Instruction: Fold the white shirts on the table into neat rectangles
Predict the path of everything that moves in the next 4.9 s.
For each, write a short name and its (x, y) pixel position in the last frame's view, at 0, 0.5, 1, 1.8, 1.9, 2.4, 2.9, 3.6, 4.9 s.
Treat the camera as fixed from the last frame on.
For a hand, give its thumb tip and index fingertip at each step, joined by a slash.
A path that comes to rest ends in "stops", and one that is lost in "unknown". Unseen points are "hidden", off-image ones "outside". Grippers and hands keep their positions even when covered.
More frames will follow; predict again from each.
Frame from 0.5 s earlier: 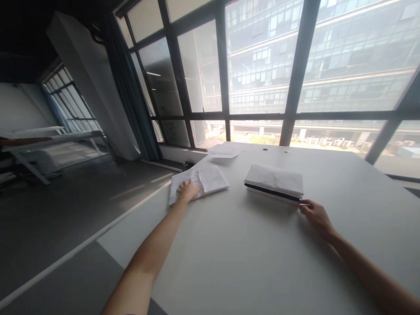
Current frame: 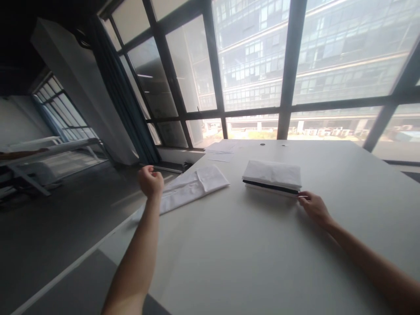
white trousers: (187, 191) (187, 185) (193, 188) (182, 215) stops
white trousers: (272, 173) (272, 173) (272, 173) (272, 173) (275, 172) (236, 144) (192, 180) (179, 187) (209, 181)
left hand: (160, 176)/(156, 169) (231, 167)/(233, 159) (211, 185)/(213, 182) (249, 182)/(250, 172) (266, 183)/(267, 176) (213, 135)/(219, 139) (174, 180)/(168, 175) (142, 182)/(132, 173) (235, 175)/(234, 168)

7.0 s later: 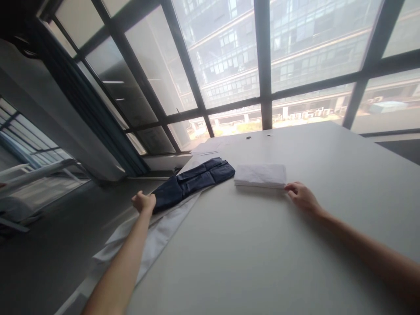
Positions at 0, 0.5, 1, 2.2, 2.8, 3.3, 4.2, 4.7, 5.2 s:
navy trousers: (190, 182) (194, 180) (165, 209) stops
white garment: (260, 174) (260, 174) (260, 174) (216, 161) (199, 172) (186, 180) stops
white shirt: hidden hidden hidden (268, 176) (265, 178) (259, 177) (249, 202) (199, 165) (187, 174)
left hand: (161, 188)/(160, 185) (173, 184)/(171, 184) (167, 156)/(168, 154) (180, 143)/(189, 146) unknown
right hand: (290, 192)/(284, 190) (291, 192)/(285, 191) (291, 190)/(285, 190) (241, 154)/(238, 154) (242, 174)/(241, 174) (263, 164)/(263, 168) (265, 186)/(266, 178) (256, 143)/(252, 143) (252, 175)/(253, 173)

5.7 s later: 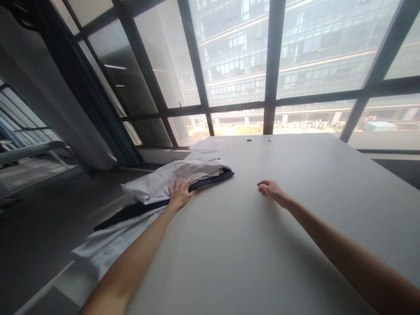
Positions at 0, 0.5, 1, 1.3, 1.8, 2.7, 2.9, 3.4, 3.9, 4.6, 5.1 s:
white shirt: (172, 179) (172, 179) (172, 179) (172, 179) (172, 179) (166, 180) (176, 180) (225, 189) (232, 191) (287, 190) (292, 206)
left hand: (197, 188)/(193, 178) (191, 186)/(186, 176) (273, 195)/(271, 184) (273, 197)/(273, 188) (266, 189)/(267, 184) (201, 158)/(202, 158) (214, 153)/(214, 153) (276, 201)/(280, 197) (275, 202)/(283, 197) (263, 195)/(273, 191) (264, 194)/(257, 184)
right hand: (260, 188)/(257, 188) (287, 182)/(283, 180) (286, 193)/(288, 184) (287, 194)/(287, 186) (291, 195)/(289, 188) (291, 195)/(289, 188) (291, 195)/(289, 188) (310, 186)/(301, 181) (282, 194)/(279, 196) (301, 208)/(301, 210) (295, 198)/(287, 199)

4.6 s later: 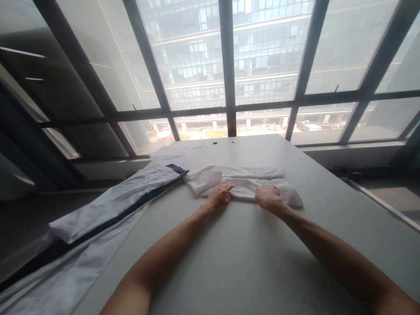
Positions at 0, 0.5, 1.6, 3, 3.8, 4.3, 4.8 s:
white shirt: (241, 183) (243, 195) (239, 223) (239, 224) (238, 216) stops
left hand: (229, 193)/(237, 187) (230, 191)/(224, 184) (226, 191)/(229, 190) (232, 185)/(231, 183) (196, 182)/(191, 183) (218, 183)/(219, 180) (220, 186)/(221, 182)
right hand: (259, 197)/(260, 199) (251, 190)/(247, 192) (249, 191)/(245, 191) (242, 198)/(237, 188) (287, 187)/(288, 195) (259, 181)/(258, 185) (274, 172)/(275, 167)

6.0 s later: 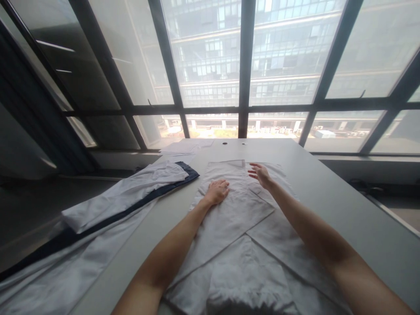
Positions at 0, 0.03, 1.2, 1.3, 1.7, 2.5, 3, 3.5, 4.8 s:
white shirt: (244, 220) (244, 221) (256, 202) (257, 200) (257, 200) (262, 198) (261, 199) stops
left hand: (228, 189)/(230, 185) (228, 190)/(230, 185) (236, 180)/(237, 174) (237, 183)/(236, 176) (238, 187)/(236, 180) (261, 204)/(261, 195) (260, 199)/(262, 197) (253, 186)/(250, 180) (231, 181)/(230, 171)
right hand: (252, 169)/(249, 165) (252, 170)/(249, 167) (275, 188)/(277, 180) (276, 187)/(278, 180) (288, 186)/(286, 183) (299, 188)/(296, 186) (272, 186)/(273, 185) (259, 210)/(249, 204) (257, 205)/(255, 192)

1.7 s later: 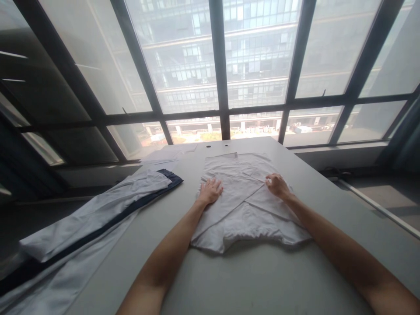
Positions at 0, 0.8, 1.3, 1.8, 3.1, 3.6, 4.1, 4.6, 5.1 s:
left hand: (222, 188)/(220, 182) (244, 201)/(243, 192) (242, 196)/(244, 194) (234, 185)/(232, 179) (214, 184)/(212, 173) (216, 184)/(215, 178) (217, 187)/(217, 184) (224, 191)/(225, 186) (235, 232)/(237, 212)
right hand: (267, 180)/(266, 178) (277, 181)/(275, 180) (253, 183)/(254, 182) (238, 206)/(230, 202) (240, 202)/(237, 191) (335, 186)/(329, 181) (314, 201)/(309, 195) (300, 199)/(295, 195) (279, 227)/(270, 212)

